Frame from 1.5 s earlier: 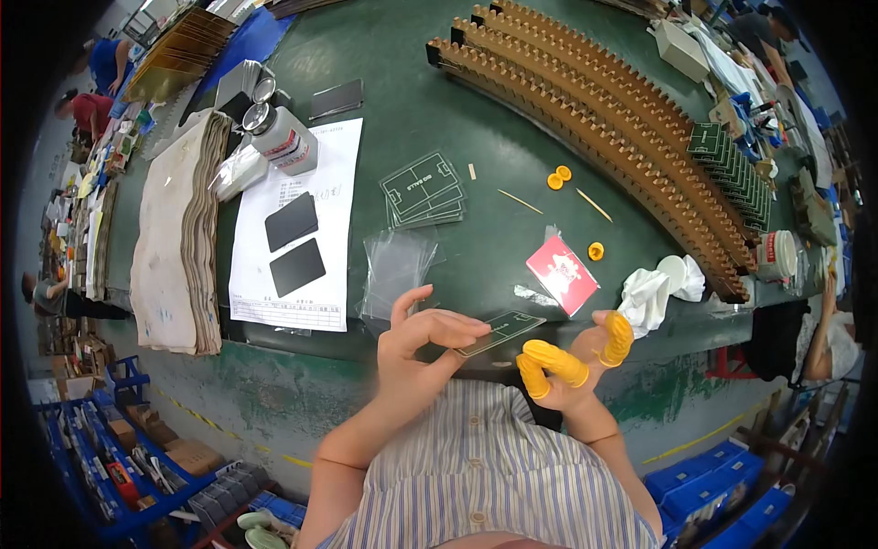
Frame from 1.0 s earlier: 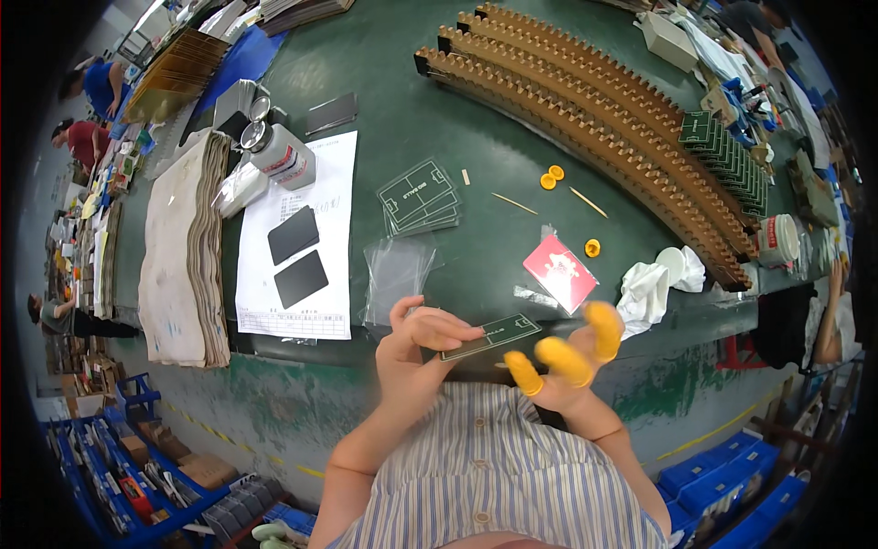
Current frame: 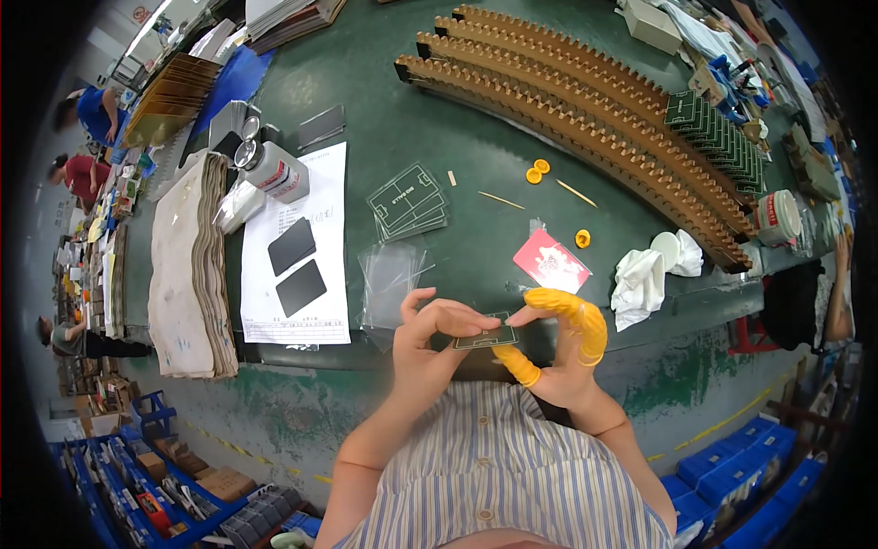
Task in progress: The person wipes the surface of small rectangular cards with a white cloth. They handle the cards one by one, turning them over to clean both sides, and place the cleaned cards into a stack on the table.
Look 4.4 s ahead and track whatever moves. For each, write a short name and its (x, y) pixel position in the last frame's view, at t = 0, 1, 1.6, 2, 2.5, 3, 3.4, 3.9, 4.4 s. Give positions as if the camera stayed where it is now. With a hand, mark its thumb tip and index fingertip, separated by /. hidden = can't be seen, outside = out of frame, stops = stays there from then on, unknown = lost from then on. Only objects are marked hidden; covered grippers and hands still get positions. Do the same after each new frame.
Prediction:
green soccer-pitch card with cream back: (484, 332) (475, 335) (472, 336) (467, 335) (468, 341) (489, 334) (489, 335) (487, 330) (491, 326)
left hand: (482, 334)/(471, 339) (480, 334)/(457, 340) (476, 334)/(454, 342) (472, 340)/(441, 335) (470, 347)/(438, 335) (480, 339)/(464, 347) (480, 344)/(466, 346) (477, 340)/(470, 346) (470, 327)/(473, 296)
right hand: (501, 350)/(535, 296) (509, 352)/(509, 343) (509, 347)/(513, 335) (500, 353)/(552, 286) (492, 352)/(554, 285) (512, 342)/(563, 295) (511, 347)/(566, 289) (514, 344)/(563, 290) (521, 348)/(600, 292)

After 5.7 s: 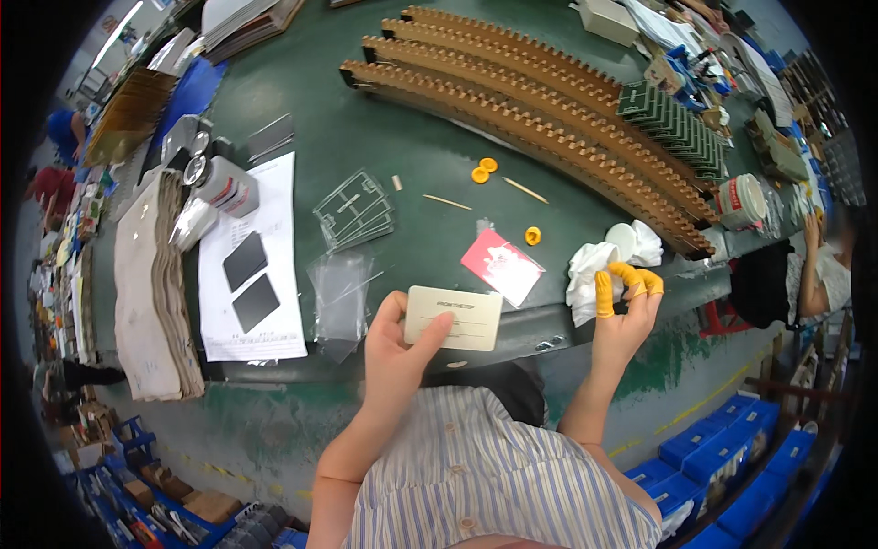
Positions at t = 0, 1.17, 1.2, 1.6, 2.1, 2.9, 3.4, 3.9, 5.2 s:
green soccer-pitch card with cream back: (453, 318) (449, 336) (443, 329) (430, 341) (438, 330) (452, 356) (441, 343) (372, 252) (388, 255)
white wiping cloth: (591, 277) (593, 311) (579, 308) (477, 293) (479, 292) (464, 324) (515, 263) (497, 221) (201, 164)
left hand: (447, 318)/(431, 314) (431, 340)/(424, 337) (430, 343)/(427, 343) (427, 367)/(429, 375) (421, 341)/(418, 314) (452, 372)/(439, 351) (438, 355)/(419, 341) (371, 264)/(370, 226) (385, 267)/(386, 241)
right hand: (595, 274)/(621, 267) (595, 307)/(581, 275) (575, 305)/(561, 276) (459, 320)/(468, 271) (450, 316)/(472, 264) (488, 334)/(465, 321) (515, 280)/(506, 248) (498, 238)/(486, 206) (235, 152)/(219, 158)

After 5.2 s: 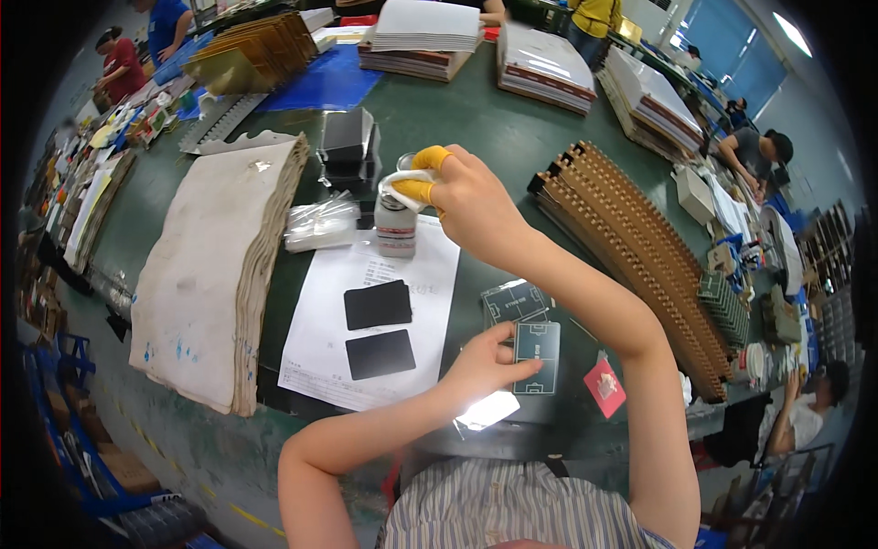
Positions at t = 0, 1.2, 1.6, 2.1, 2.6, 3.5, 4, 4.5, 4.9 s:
green soccer-pitch card with cream back: (536, 358) (538, 386) (538, 388) (538, 385) (536, 381) (534, 379) (538, 379) (539, 381) (541, 369)
white wiping cloth: (403, 188) (577, 344) (551, 351) (598, 357) (588, 359) (587, 357) (559, 390) (548, 399) (538, 387)
left hand: (535, 368)/(532, 345) (533, 397)/(528, 382) (540, 396)/(534, 380) (535, 393)/(536, 372) (536, 388)/(535, 370) (536, 388)/(542, 354) (519, 340)/(535, 360) (523, 354)/(536, 368) (527, 351)/(536, 366)
right hand: (439, 200)/(415, 192) (578, 364)/(575, 345) (566, 373)/(558, 360) (593, 372)/(603, 356) (589, 374)/(592, 358) (587, 374)/(584, 359) (562, 406)/(563, 393) (554, 417)/(550, 408) (550, 411)/(550, 402)

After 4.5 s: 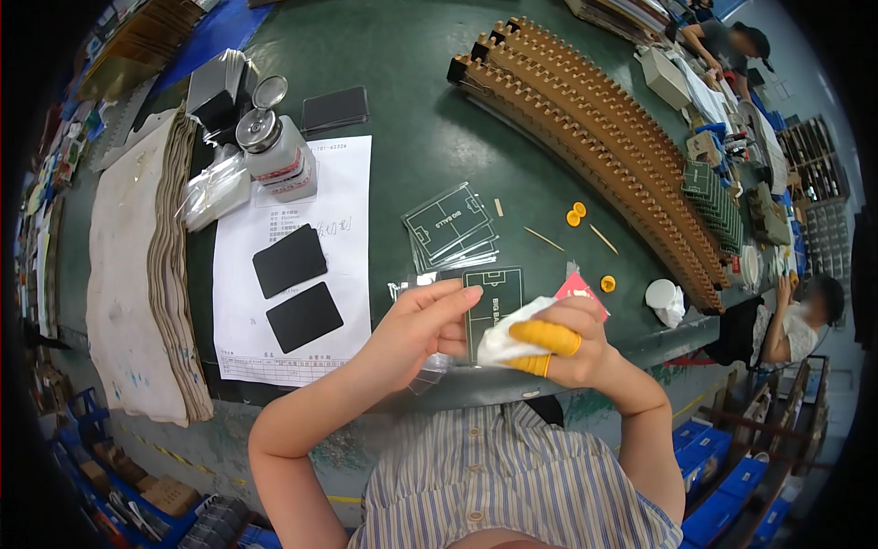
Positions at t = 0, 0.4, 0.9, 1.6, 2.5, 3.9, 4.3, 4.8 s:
white wiping cloth: (510, 336) (497, 322) (515, 343) (499, 343) (544, 342) (511, 326) (542, 294) (539, 333)
left hand: (468, 288)/(491, 299) (471, 285)/(489, 299) (484, 296)/(492, 299) (478, 298)/(490, 295) (480, 303)/(494, 299) (481, 309)/(493, 315) (485, 315)/(501, 318) (483, 316)/(496, 321)
right hand: (522, 357)/(514, 349) (516, 350)/(513, 340) (522, 363)/(532, 359) (514, 364)/(522, 358) (539, 362)/(544, 350) (522, 357)/(519, 353) (544, 325)/(538, 304) (537, 354)/(534, 341)

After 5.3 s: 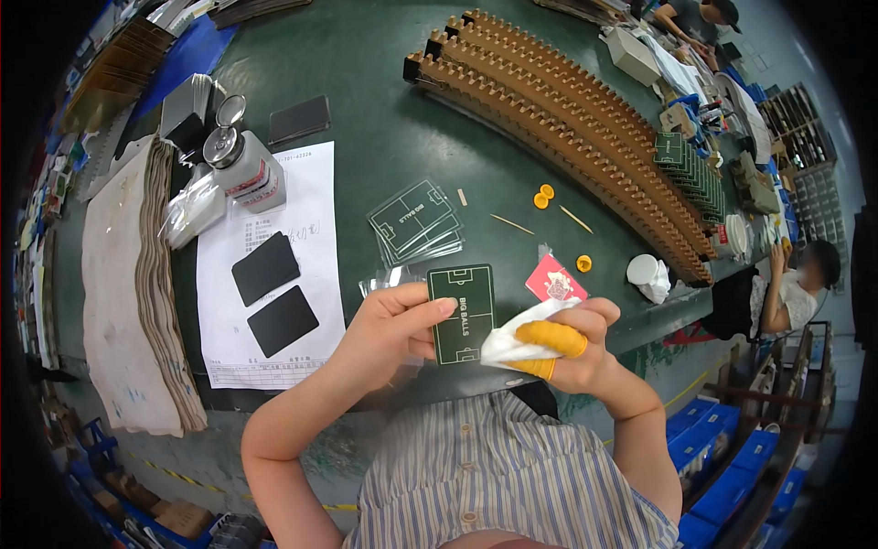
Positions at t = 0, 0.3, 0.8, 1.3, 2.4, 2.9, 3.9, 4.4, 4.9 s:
green soccer-pitch card with cream back: (461, 316) (456, 304) (458, 309) (462, 312) (480, 341) (489, 364) (489, 357) stops
white wiping cloth: (514, 339) (526, 355) (524, 348) (560, 341) (538, 306) (533, 335) (542, 328) (591, 314) (577, 315)
left hand: (447, 302)/(466, 302) (439, 291)/(460, 288) (445, 295)/(462, 292) (449, 298)/(459, 283) (474, 353)/(470, 288) (476, 375)/(481, 309) (477, 367)/(474, 286) (473, 362)/(476, 308) (473, 358)/(478, 314)
right hand: (513, 360)/(512, 347) (521, 367)/(520, 363) (519, 358)/(511, 353) (556, 345)/(553, 324) (508, 336)/(527, 284) (531, 339)/(520, 323) (553, 341)/(541, 328) (575, 325)/(570, 301) (564, 329)/(556, 312)

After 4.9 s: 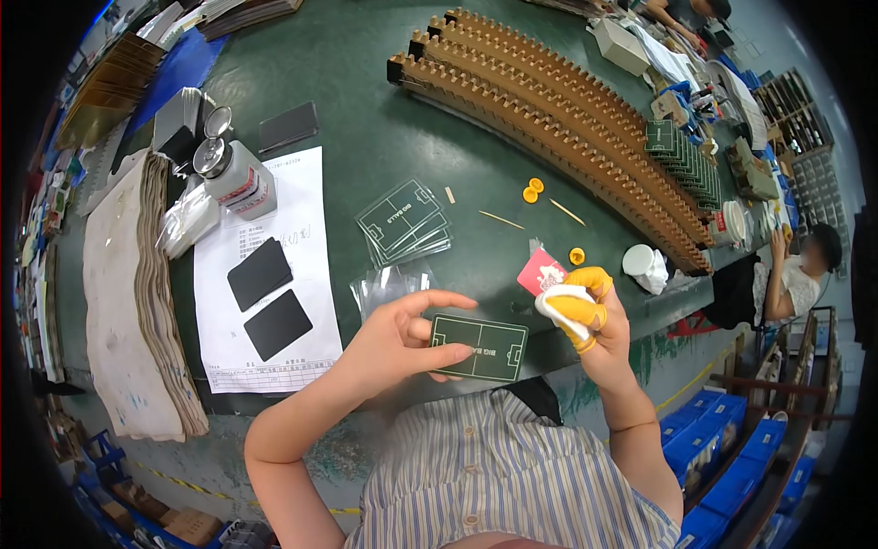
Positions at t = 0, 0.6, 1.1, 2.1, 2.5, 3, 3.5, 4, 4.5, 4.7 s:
green soccer-pitch card with cream back: (477, 349) (477, 330) (468, 318) (463, 314) (464, 318) (470, 319) (485, 312) (482, 317) (479, 316) (476, 346)
white wiping cloth: (562, 307) (577, 312) (582, 310) (605, 257) stops
left hand: (464, 355)/(469, 311) (451, 345)/(466, 343) (448, 334)/(452, 318) (453, 319)/(444, 304) (453, 320)/(443, 309) (401, 270)/(449, 299) (465, 348)/(469, 282) (464, 354)/(463, 291) (456, 331)/(460, 321) (448, 342)/(455, 339)
right hand: (556, 323)/(547, 306) (565, 325)/(561, 307) (569, 322)/(565, 303) (604, 280)/(613, 250) (575, 296)/(595, 260) (501, 334)/(535, 261) (518, 324)/(553, 255) (515, 330)/(552, 259) (513, 329)/(556, 253) (504, 357)/(564, 257)

